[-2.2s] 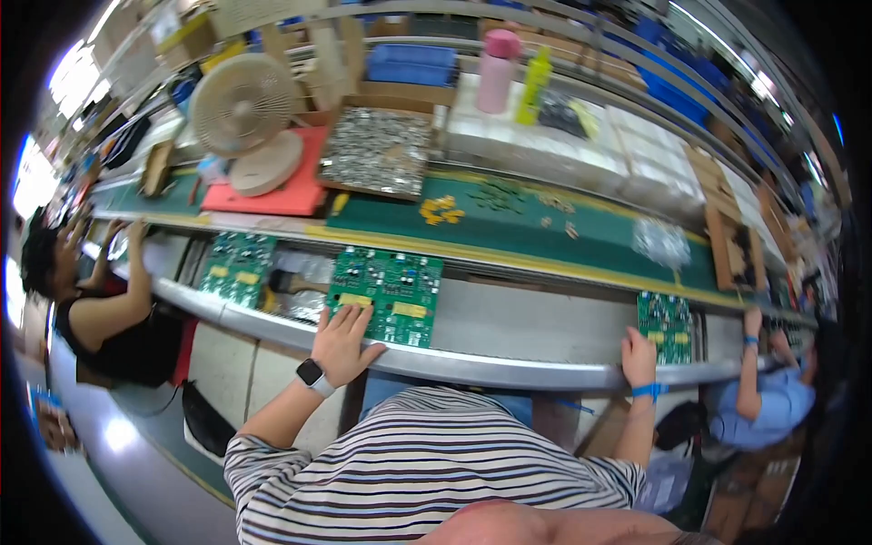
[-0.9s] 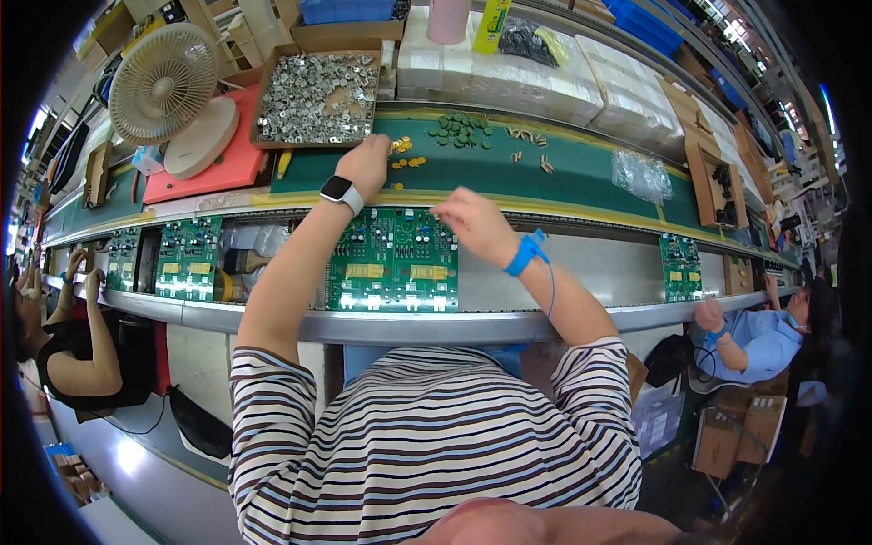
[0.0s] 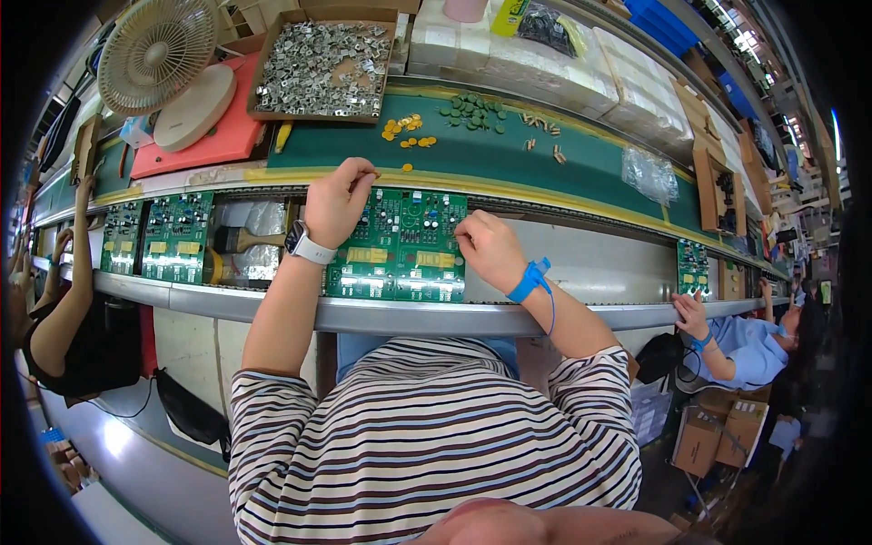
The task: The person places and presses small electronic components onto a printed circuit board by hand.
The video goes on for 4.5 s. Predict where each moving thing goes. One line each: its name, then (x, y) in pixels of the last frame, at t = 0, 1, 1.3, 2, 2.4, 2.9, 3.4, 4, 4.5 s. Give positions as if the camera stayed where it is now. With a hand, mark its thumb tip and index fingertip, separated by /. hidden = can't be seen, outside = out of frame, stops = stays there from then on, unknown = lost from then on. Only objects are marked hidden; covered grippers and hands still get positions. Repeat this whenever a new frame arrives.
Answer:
left hand: (371, 176)/(370, 169) (379, 229)/(377, 227) (379, 229)/(378, 228) (473, 187)/(475, 176) (520, 148)/(515, 141) (470, 149)/(462, 142) (363, 189)/(363, 180) (355, 206)/(356, 198) (354, 212)/(355, 203)
right hand: (461, 236)/(462, 234) (457, 240)/(456, 239) (456, 241)/(456, 239) (554, 159)/(553, 157) (562, 157)/(563, 159) (499, 189)/(497, 184) (438, 213)/(436, 210) (436, 216)/(434, 210) (433, 216)/(429, 213)

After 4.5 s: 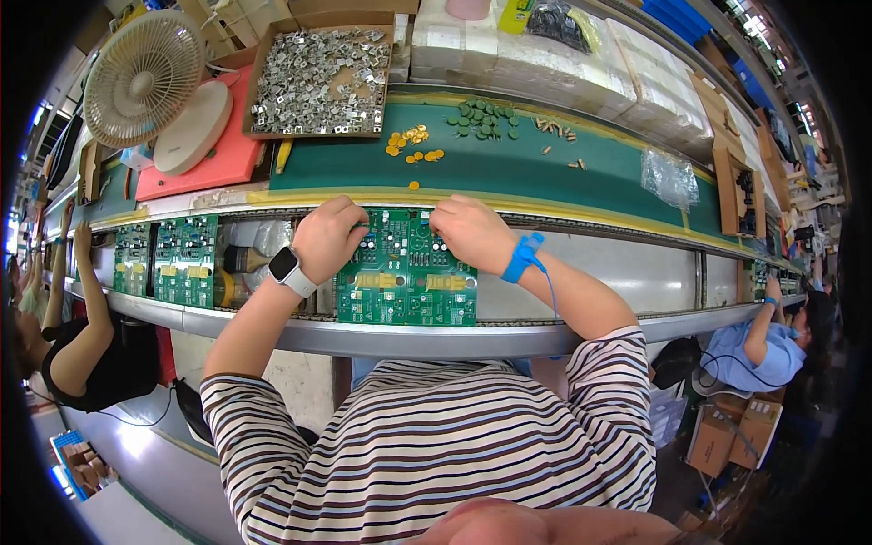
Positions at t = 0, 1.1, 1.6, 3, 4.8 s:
left hand: (361, 231)/(361, 222) (357, 230)/(358, 224) (357, 228)/(357, 223) (370, 300)/(378, 290) (326, 101)/(323, 100)
right hand: (443, 231)/(439, 229) (489, 126)/(487, 122) (487, 134)/(481, 131) (464, 304)/(456, 290) (348, 92)/(347, 92)

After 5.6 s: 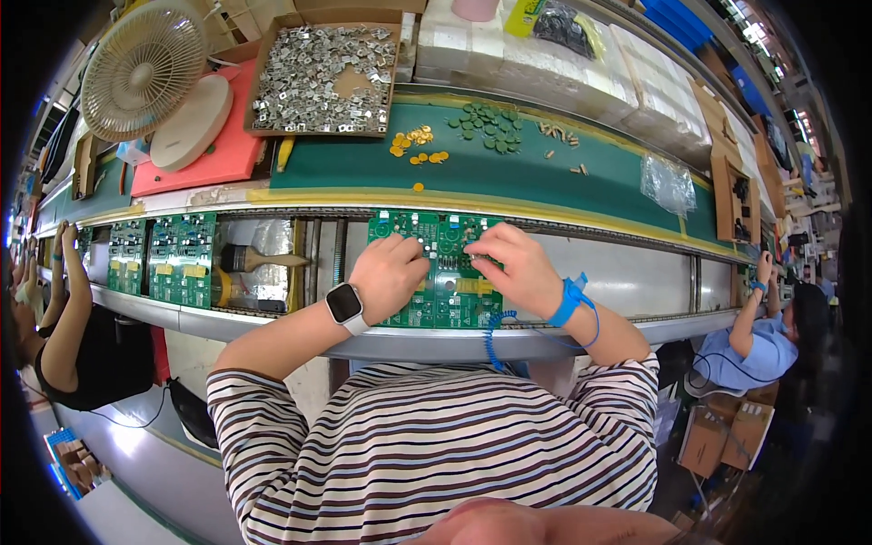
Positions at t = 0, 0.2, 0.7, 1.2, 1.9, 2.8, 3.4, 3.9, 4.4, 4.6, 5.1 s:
left hand: (419, 276)/(424, 270) (419, 274)/(426, 268) (418, 278)/(425, 264) (338, 95)/(337, 91) (377, 295)/(380, 278) (380, 324)/(389, 316) (344, 93)/(344, 91) (356, 84)/(353, 80) (446, 310)/(457, 302) (445, 324)/(460, 317) (447, 328)/(468, 307)
right hand: (476, 264)/(469, 251) (494, 276)/(492, 267) (494, 276)/(494, 268) (367, 98)/(372, 89) (423, 314)/(418, 306) (378, 100)/(379, 101) (373, 93)/(372, 84) (497, 291)/(490, 274) (486, 324)/(490, 320) (486, 324)/(490, 323) (457, 265)/(454, 257)

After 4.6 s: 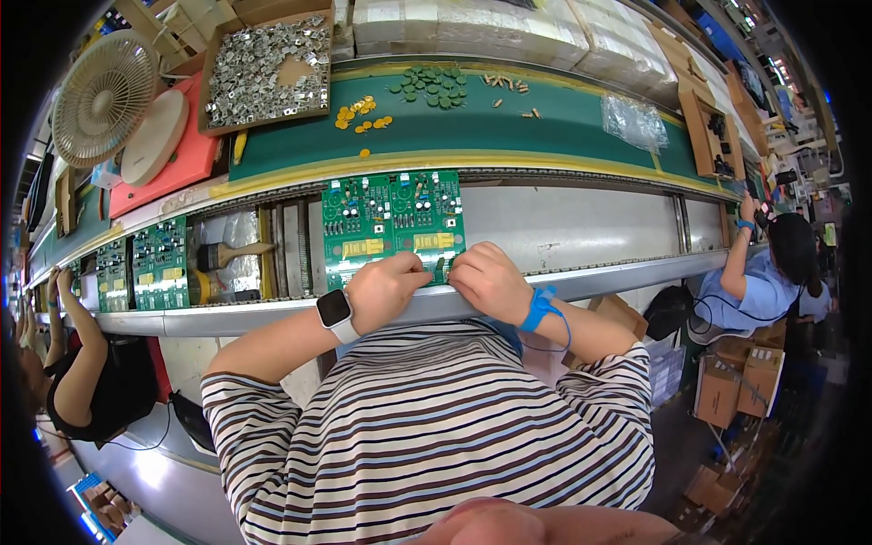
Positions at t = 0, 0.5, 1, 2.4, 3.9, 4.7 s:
green printed circuit board: (394, 229) (394, 229) (394, 212) (672, 219) stops
green printed circuit board: (161, 264) (161, 264) (174, 261) (384, 235) stops
left hand: (412, 289)/(426, 279) (411, 290)/(428, 266) (145, 265)/(135, 274) (367, 159)/(365, 156) (344, 223)/(340, 219) (353, 225)/(348, 223)
right hand: (454, 283)/(457, 280) (407, 222)/(402, 214) (319, 291)/(330, 273) (388, 127)/(386, 123) (431, 215)/(431, 214) (431, 216)/(430, 215)

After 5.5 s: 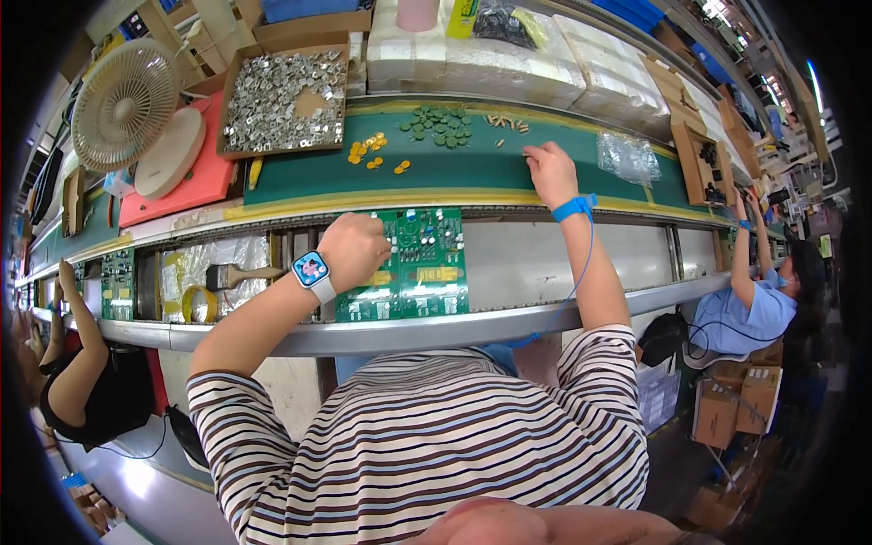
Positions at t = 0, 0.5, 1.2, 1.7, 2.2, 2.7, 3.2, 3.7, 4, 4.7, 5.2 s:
left hand: (385, 256)/(382, 251) (498, 145)/(493, 138) (368, 173)/(375, 164) (349, 209)/(349, 203) (352, 228)/(352, 219) (351, 236)/(351, 228) (351, 240)/(351, 233) (351, 239)/(351, 233) (349, 238)/(348, 230) (342, 241)/(340, 234) (342, 240)/(340, 233)
right hand: (524, 162)/(522, 158) (508, 189)/(508, 186) (433, 229)/(428, 225) unknown

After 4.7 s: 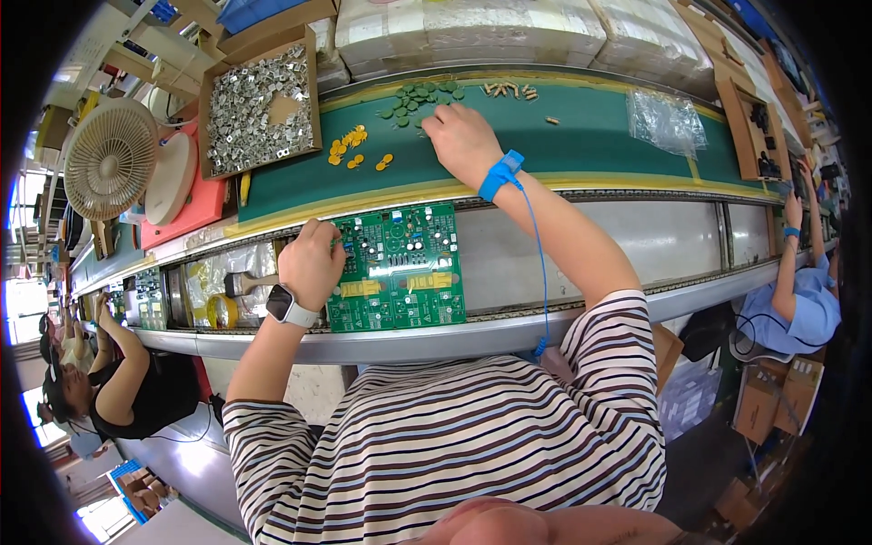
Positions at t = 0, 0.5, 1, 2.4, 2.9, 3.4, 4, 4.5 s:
left hand: (336, 246)/(334, 239) (337, 245)/(334, 238) (336, 244)/(337, 237) (333, 286)/(330, 273) (340, 301)/(337, 287) (363, 312)/(362, 301) (369, 319)/(375, 306) (287, 146)/(288, 143)
right hand: (436, 135)/(432, 133) (437, 132)/(435, 130) (442, 123)/(443, 122) (455, 304)/(451, 287) (456, 303)/(453, 289) (454, 305)/(453, 293) (418, 277)/(418, 262) (306, 109)/(310, 107)

